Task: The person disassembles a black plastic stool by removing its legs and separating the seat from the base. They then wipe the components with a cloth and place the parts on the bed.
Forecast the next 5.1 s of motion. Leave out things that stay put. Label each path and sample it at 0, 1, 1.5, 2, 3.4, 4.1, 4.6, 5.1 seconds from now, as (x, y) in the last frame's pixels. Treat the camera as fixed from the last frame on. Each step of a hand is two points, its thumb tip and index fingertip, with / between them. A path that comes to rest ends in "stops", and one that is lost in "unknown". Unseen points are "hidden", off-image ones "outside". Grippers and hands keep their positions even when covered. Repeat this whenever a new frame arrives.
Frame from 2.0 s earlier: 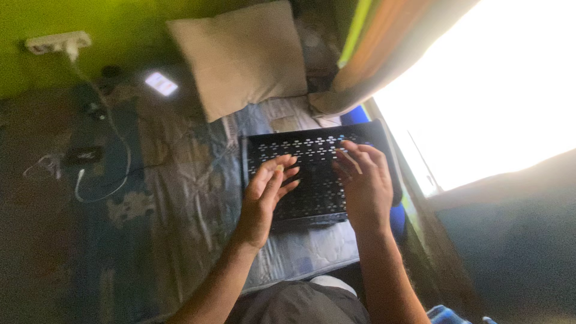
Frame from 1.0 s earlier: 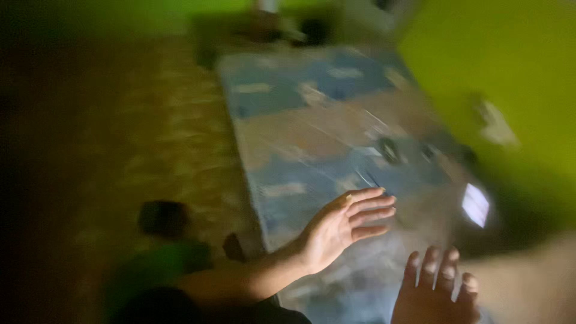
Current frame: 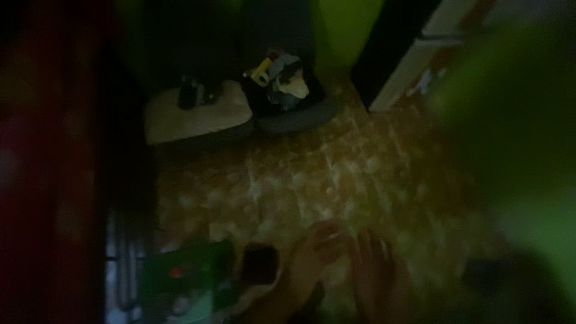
grey-green cloth: (284, 66) (284, 66) (284, 66) (261, 111) outside outside outside outside
left hand: (310, 226)/(331, 221) (283, 96)/(288, 96) (286, 82)/(288, 85) (264, 99)/(266, 102) outside outside outside outside
right hand: (389, 245)/(380, 227) (318, 84)/(312, 81) (298, 36)/(288, 37) (281, 78)/(269, 88) outside outside outside outside

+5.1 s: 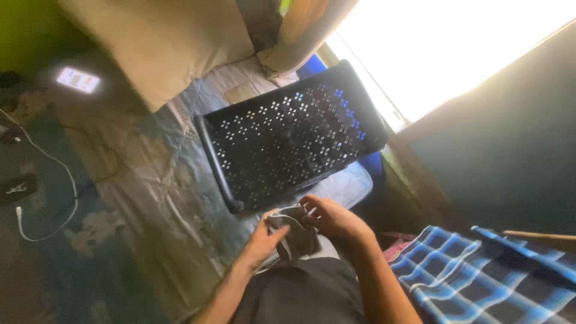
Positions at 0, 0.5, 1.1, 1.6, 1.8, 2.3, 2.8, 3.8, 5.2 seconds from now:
grey-green cloth: (293, 232) (300, 237) (308, 243) stops
black U-shaped handle: (364, 101) (364, 101) (381, 139) (370, 140) (371, 139) (375, 136) (378, 127) (392, 121) (332, 246)
left hand: (286, 227)/(279, 211) (354, 154)/(341, 122) (356, 146)/(339, 95) (358, 143)/(341, 94) (360, 143)/(339, 96) (378, 177)/(379, 147) (381, 164)/(377, 141) (373, 163)/(370, 137) (346, 272)/(342, 242)
right hand: (303, 219)/(299, 208) (387, 107)/(384, 97) (349, 112)/(348, 92) (351, 101)/(350, 86) (376, 98)/(375, 85) (385, 171)/(390, 151) (388, 149)/(393, 132) (408, 162)/(411, 136) (360, 236)/(350, 232)

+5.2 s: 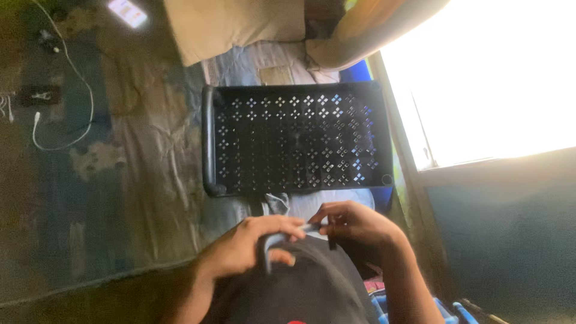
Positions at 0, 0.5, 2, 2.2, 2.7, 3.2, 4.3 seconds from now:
black U-shaped handle: (290, 233) (294, 204) hidden hidden hidden hidden hidden
black U-shaped handle: (208, 140) (208, 140) (214, 179) (216, 177) (219, 175) (226, 183) (233, 183)
left hand: (289, 260)/(298, 231) (286, 200)/(290, 195) (234, 183)/(251, 177) (232, 186)/(251, 185) (230, 188)/(250, 179) (235, 180)/(249, 172) (240, 138)/(240, 118)
right hand: (319, 233)/(313, 227) (293, 199)/(297, 199) (217, 195)/(235, 184) (223, 188)/(245, 188) (228, 174)/(246, 181) (230, 159)/(238, 168) (228, 131)/(233, 119)

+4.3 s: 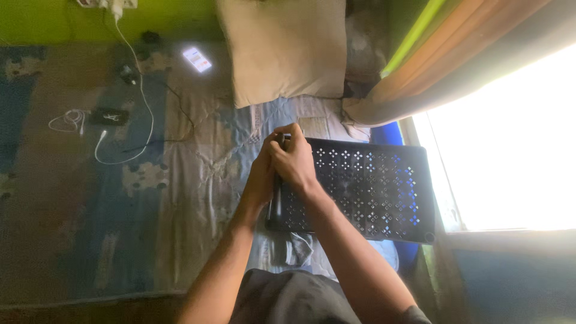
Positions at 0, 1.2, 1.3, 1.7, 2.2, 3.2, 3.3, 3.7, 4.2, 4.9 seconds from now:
black perforated plastic tray: (351, 189) (351, 189) (351, 189) (351, 189) (351, 189) (351, 189) (351, 189) (351, 189) (351, 189) (326, 159)
black U-shaped handle: (278, 182) (321, 231) hidden hidden hidden hidden hidden hidden hidden hidden
left hand: (282, 148)/(282, 132) (254, 244)/(257, 246) (262, 245)/(264, 248) (271, 235)/(275, 237) (263, 235)/(253, 229) (273, 221)/(264, 206) (273, 220)/(264, 205) (270, 219)/(265, 208) (320, 248)/(315, 221) (373, 218)/(377, 211)
right hand: (274, 140)/(279, 131) (350, 223)/(346, 219) (335, 229)/(340, 222) (320, 217)/(327, 212) (291, 244)/(290, 239) (253, 223)/(244, 210) (254, 222)/(246, 210) (251, 225)/(244, 211) (384, 202)/(395, 188) (391, 188)/(385, 180)

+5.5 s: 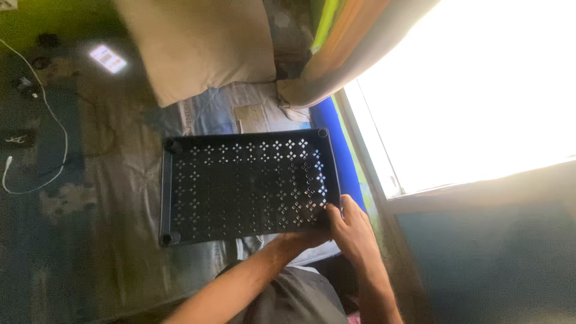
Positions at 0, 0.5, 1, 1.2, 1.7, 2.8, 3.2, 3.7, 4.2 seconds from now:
black perforated plastic tray: (250, 186) (252, 188) (253, 192) (253, 191) (256, 193) (264, 191) (269, 183) (271, 186) (287, 190)
left hand: (340, 219)/(339, 209) (343, 223)/(342, 211) (344, 225)/(342, 210) (346, 224)/(343, 209) (341, 222)/(338, 207) (305, 189)/(295, 184) (308, 190)/(296, 184) (217, 291)/(238, 263) (221, 167)/(217, 150)
right hand: (332, 203)/(336, 207) (336, 197)/(330, 207) (333, 198)/(334, 208) (337, 195)/(335, 209) (345, 194)/(340, 219) (319, 146)/(326, 142) (327, 129)/(333, 122) (331, 137)/(346, 118) (188, 152)/(210, 147)

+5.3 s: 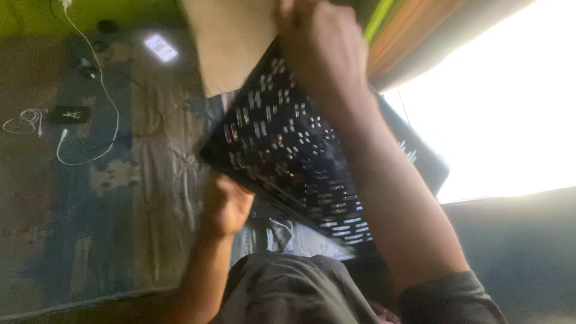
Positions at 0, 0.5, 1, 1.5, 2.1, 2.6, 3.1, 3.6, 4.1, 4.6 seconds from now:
black perforated plastic tray: (320, 148) (271, 125) (285, 128) (218, 93) (176, 116) (165, 122) (330, 99) (412, 98) (354, 167) (349, 172)
left hand: (230, 167)/(258, 128) (226, 146)/(235, 131) (257, 166)/(247, 141) (227, 154)/(209, 136) (196, 176)/(191, 157) (191, 189)/(173, 162) (318, 149)/(301, 113) (370, 205)/(372, 181) (360, 221)/(338, 206) (360, 208)/(341, 200)
right hand: (287, 6)/(296, 37) (330, 125)/(343, 98) (347, 184)/(346, 166) (332, 186)/(328, 163) (310, 200)/(305, 179) (331, 181)/(322, 162) (403, 172)/(414, 141) (431, 171)/(449, 155) (370, 210)/(380, 201) (360, 215)/(371, 204)

